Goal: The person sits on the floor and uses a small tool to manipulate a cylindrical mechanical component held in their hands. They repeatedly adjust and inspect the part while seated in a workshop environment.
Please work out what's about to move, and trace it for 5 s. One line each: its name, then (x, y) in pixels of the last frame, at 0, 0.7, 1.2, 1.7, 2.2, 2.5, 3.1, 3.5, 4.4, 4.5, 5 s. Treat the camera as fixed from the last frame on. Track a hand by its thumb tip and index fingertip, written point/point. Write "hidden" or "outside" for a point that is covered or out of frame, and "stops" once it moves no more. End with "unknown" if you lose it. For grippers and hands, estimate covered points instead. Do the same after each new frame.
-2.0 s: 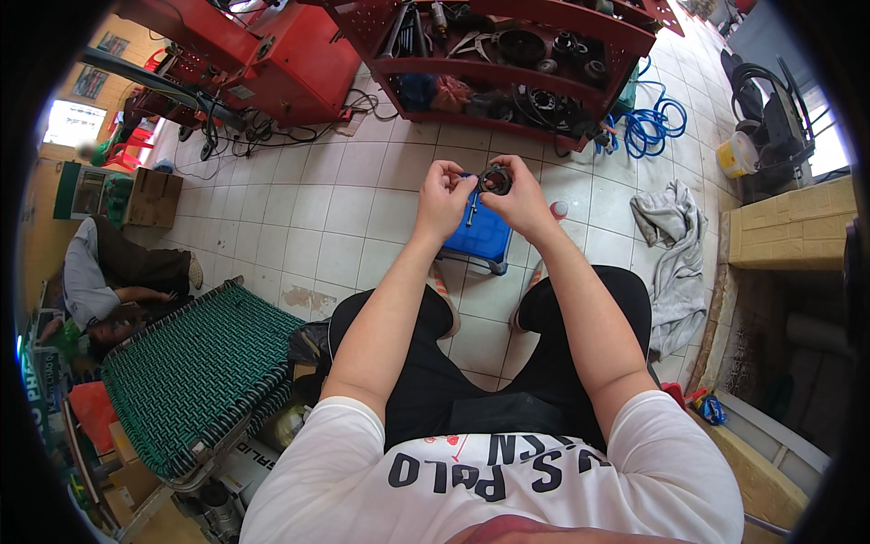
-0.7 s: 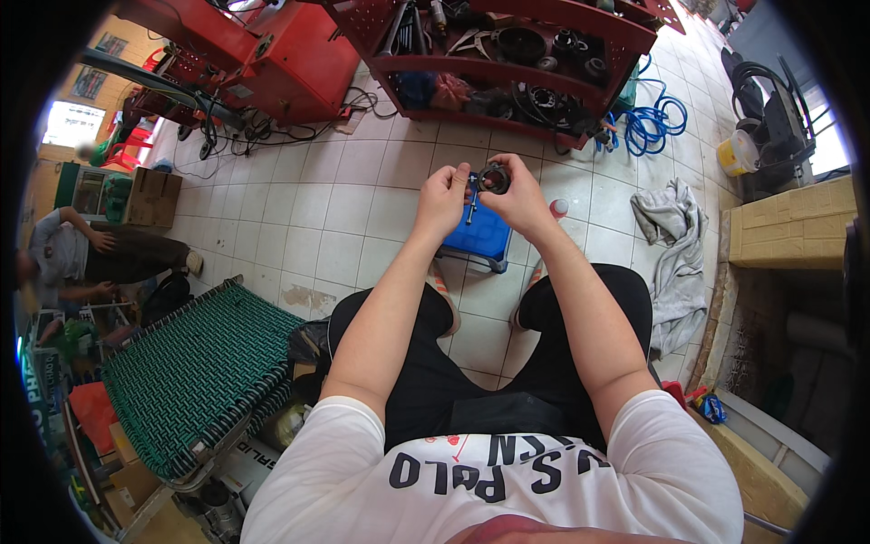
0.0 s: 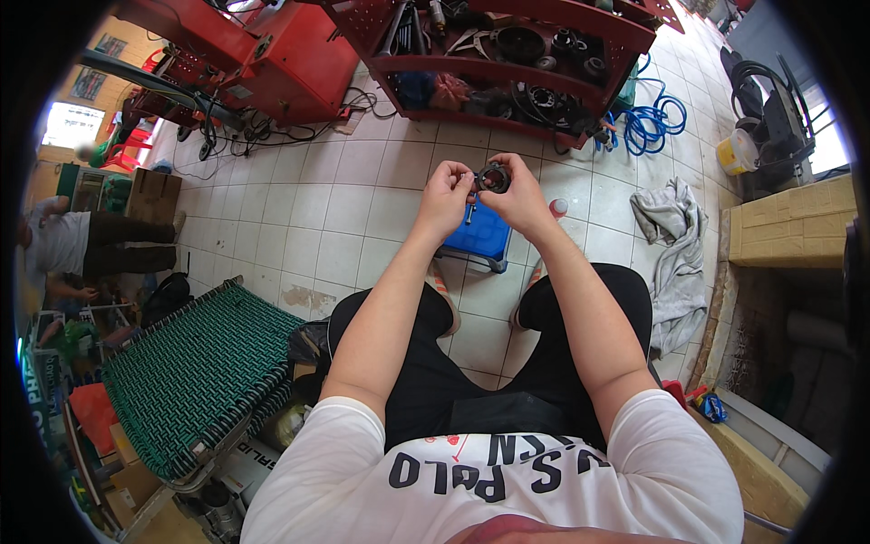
left hand: (470, 174)/(469, 173) (469, 169)/(468, 170) (470, 167)/(468, 171) (469, 168)/(468, 171) (474, 170)/(472, 170) (469, 167)/(470, 180) (467, 165)/(471, 184) (467, 167)/(467, 191) (467, 168)/(468, 180) (468, 171)/(466, 173) (472, 170)/(469, 173)

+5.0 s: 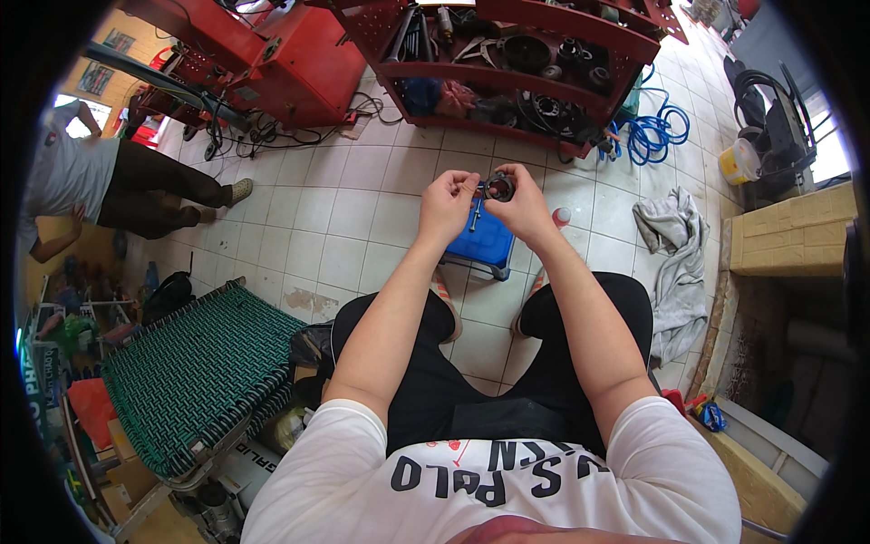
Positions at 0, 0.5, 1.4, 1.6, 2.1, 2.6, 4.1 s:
left hand: (477, 178)/(474, 180) (476, 177)/(474, 182) (478, 180)/(477, 189) (474, 176)/(473, 198) (470, 172)/(474, 200) (480, 177)/(480, 184) (473, 172)/(470, 195)

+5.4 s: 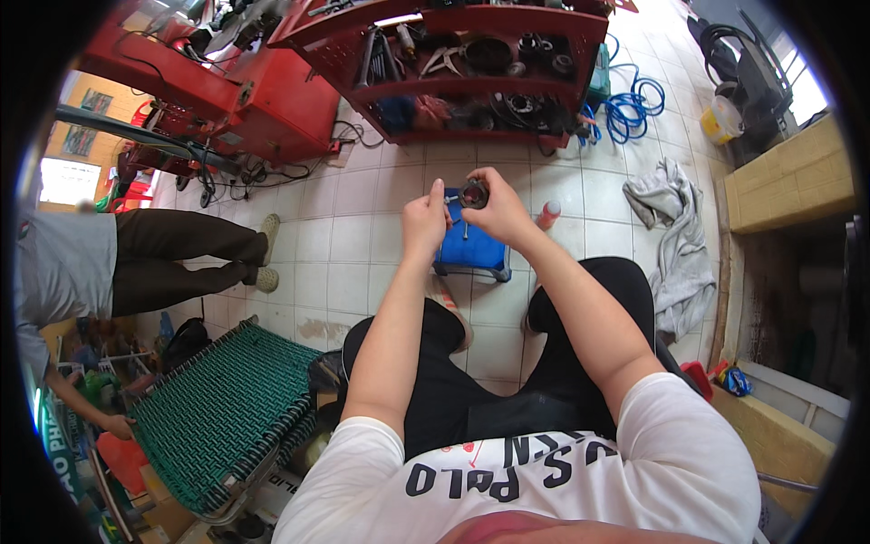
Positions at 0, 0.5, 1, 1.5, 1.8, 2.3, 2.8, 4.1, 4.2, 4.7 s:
dark cylindrical metal component: (474, 194) (478, 194) (475, 201) (477, 197) (477, 195) (460, 208) (449, 206) (472, 214) (470, 214) (486, 199)
small metal bolt: (453, 199) (458, 198) (454, 205) (451, 204) (439, 212) hidden hidden (429, 195) (430, 196) (411, 196)
left hand: (439, 184)/(448, 213) (453, 189)/(457, 193) (448, 186)/(450, 218) (439, 186)/(448, 208) (432, 198)/(437, 205) (447, 195)/(470, 197) (430, 193)/(459, 191) (420, 181)/(421, 168) (420, 182)/(422, 170) (406, 178)/(412, 170)
right hand: (467, 214)/(473, 180) (470, 210)/(478, 180) (467, 217)/(473, 185) (469, 214)/(475, 183) (469, 212)/(475, 181) (460, 225)/(459, 188) (455, 239)/(446, 204) (476, 228)/(478, 203) (476, 230)/(477, 202) (481, 212)/(486, 187)

